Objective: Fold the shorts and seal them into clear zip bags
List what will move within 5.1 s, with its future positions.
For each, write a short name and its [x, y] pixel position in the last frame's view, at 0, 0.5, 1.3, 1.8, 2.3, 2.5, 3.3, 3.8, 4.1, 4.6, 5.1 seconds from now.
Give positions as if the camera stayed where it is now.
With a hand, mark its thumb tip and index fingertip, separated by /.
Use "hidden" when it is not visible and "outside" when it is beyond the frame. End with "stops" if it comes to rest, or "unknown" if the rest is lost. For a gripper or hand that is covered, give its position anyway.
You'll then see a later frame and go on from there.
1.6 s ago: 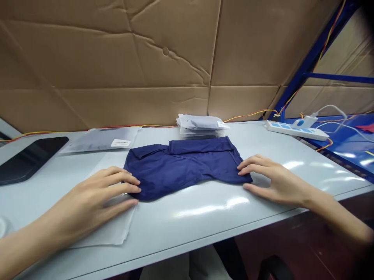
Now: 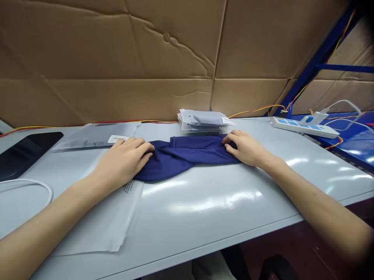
navy blue shorts: [186, 156] [185, 156] [184, 156] [183, 156] [195, 152] [205, 153] [210, 152] [208, 154] [208, 154] [212, 152] [193, 162]
left hand: [151, 153]/[153, 154] [147, 154]/[150, 153] [132, 148]/[127, 148] [128, 142]/[127, 144] [172, 123]/[171, 126] [197, 127]/[196, 130] [201, 156]/[195, 143] [184, 158]/[181, 142] [176, 172]/[175, 149] [179, 173]/[178, 148] [171, 170]/[170, 141]
right hand: [228, 145]/[222, 146] [229, 145]/[223, 146] [228, 139]/[234, 137] [228, 139]/[230, 135] [228, 139]/[230, 135] [227, 139]/[229, 135] [229, 141]/[230, 134] [230, 142]/[232, 132] [231, 141]/[230, 128] [231, 128]/[230, 120] [180, 139]/[182, 133]

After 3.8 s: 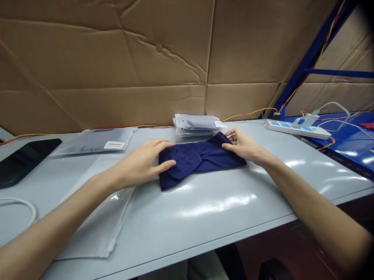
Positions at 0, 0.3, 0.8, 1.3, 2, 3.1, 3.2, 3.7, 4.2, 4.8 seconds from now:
navy blue shorts: [200, 158] [201, 158] [203, 155] [185, 166] [202, 168] [201, 168] [201, 168] [203, 171] [204, 181] [174, 178]
frosted zip bag with barcode label: [92, 207] [92, 207] [92, 207] [92, 207] [110, 186] [136, 165] [138, 164] [137, 164] [139, 163] [137, 167]
left hand: [176, 162]/[174, 146] [168, 177]/[169, 153] [171, 177]/[171, 153] [163, 174]/[164, 146] [154, 176]/[155, 171] [159, 163]/[164, 159] [159, 163]/[164, 159] [161, 162]/[164, 160] [164, 161]/[163, 162] [166, 156]/[166, 162]
right hand: [223, 145]/[224, 135] [224, 144]/[223, 131] [222, 132]/[221, 125] [172, 144]/[174, 138] [197, 149]/[205, 149] unknown

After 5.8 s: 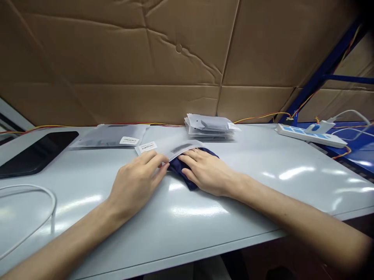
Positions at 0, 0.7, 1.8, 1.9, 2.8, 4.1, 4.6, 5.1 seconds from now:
navy blue shorts: [188, 169] [178, 160] [172, 155] [171, 155] [163, 154] [168, 155] [165, 159] [155, 178]
frosted zip bag with barcode label: [169, 154] [167, 152] [168, 154] [166, 155] [162, 155] [167, 156] [164, 162] [149, 187]
left hand: [165, 164]/[166, 166] [164, 166]/[158, 160] [162, 174]/[175, 162] [167, 176]/[177, 165] [160, 171]/[165, 169] [169, 179]/[171, 186] [167, 183]/[168, 194] [171, 181]/[178, 160]
right hand: [182, 169]/[177, 163] [197, 162]/[196, 158] [190, 165]/[179, 156] [189, 169]/[178, 161] [192, 160]/[183, 159] [179, 177]/[183, 180] [203, 147]/[203, 152] [193, 154]/[190, 153]

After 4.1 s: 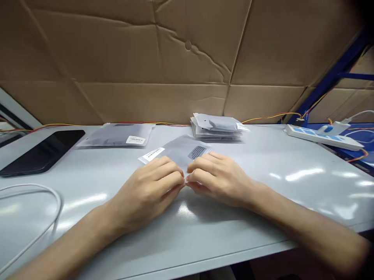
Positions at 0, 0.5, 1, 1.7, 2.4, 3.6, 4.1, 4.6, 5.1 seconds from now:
navy blue shorts: [178, 156] [175, 160] [163, 179] [164, 182] [168, 187] [115, 130] stops
frosted zip bag with barcode label: [177, 156] [174, 163] [158, 189] [158, 190] [171, 199] [115, 130] stops
navy blue shorts: hidden hidden hidden hidden hidden hidden hidden [187, 155] [192, 174]
frosted zip bag with barcode label: [218, 123] [218, 123] [218, 123] [218, 123] [218, 123] [218, 123] [218, 123] [186, 156] [190, 179]
left hand: [179, 181]/[182, 189] [179, 185]/[182, 197] [181, 183]/[188, 161] [190, 191]/[189, 158] [165, 154]/[160, 162] [107, 106]/[98, 110] [182, 141]/[182, 139] [184, 144]/[186, 140] [187, 166]/[190, 164]
right hand: [190, 178]/[194, 182] [212, 147]/[212, 152] [201, 154]/[198, 154] [214, 147]/[212, 146] [215, 148]/[214, 146] [237, 130]/[235, 119] [236, 132]/[232, 126] [197, 172]/[196, 172] [211, 149]/[208, 152]

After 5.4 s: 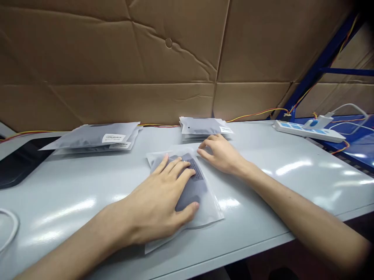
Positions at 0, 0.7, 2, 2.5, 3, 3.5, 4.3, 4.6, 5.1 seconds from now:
navy blue shorts: [180, 187] [184, 187] [183, 187] [176, 180] [170, 175] [164, 173] [182, 174] [196, 169] [212, 158]
frosted zip bag with barcode label: [182, 194] [186, 192] [184, 190] [177, 185] [170, 181] [165, 178] [176, 187] [178, 187] [160, 181]
left hand: [198, 203]/[197, 176] [203, 211]/[206, 175] [208, 204]/[204, 172] [196, 184]/[192, 165] [189, 177]/[186, 160] [185, 177]/[182, 155] [199, 186]/[193, 155] [199, 187]/[190, 154] [181, 175]/[177, 158]
right hand: [199, 150]/[199, 151] [198, 147]/[199, 152] [199, 153]/[198, 155] [201, 165]/[199, 166] [202, 174]/[200, 172] [202, 174]/[201, 175] [189, 166]/[199, 172] [203, 159]/[210, 164] [217, 140]/[221, 142]

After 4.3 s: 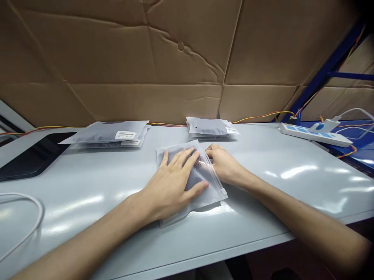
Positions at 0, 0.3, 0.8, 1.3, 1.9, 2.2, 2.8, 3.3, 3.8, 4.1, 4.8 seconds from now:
navy blue shorts: [190, 171] [202, 167] [218, 157] [215, 161] [219, 158] [220, 162] [200, 157] [195, 157] [199, 157] [199, 157] [202, 168]
frosted zip bag with barcode label: [188, 180] [190, 181] [171, 176] [149, 185] [138, 186] [138, 185] [130, 187] stops
left hand: [207, 182]/[201, 153] [206, 183]/[197, 153] [189, 172]/[184, 156] [182, 159]/[170, 165] [179, 158]/[171, 160] [179, 158]/[171, 160] [204, 177]/[199, 168] [153, 148]/[149, 135] [172, 157]/[170, 155] [168, 158]/[166, 161] [178, 153]/[170, 163]
right hand: [197, 164]/[206, 170] [209, 158]/[216, 162] [224, 140]/[227, 142] [211, 155]/[214, 156] [244, 135]/[242, 140] [248, 145]/[246, 144] [216, 152]/[216, 152] [231, 151]/[229, 152] [235, 152]/[232, 151] [238, 152]/[236, 154] [239, 157]/[240, 158]

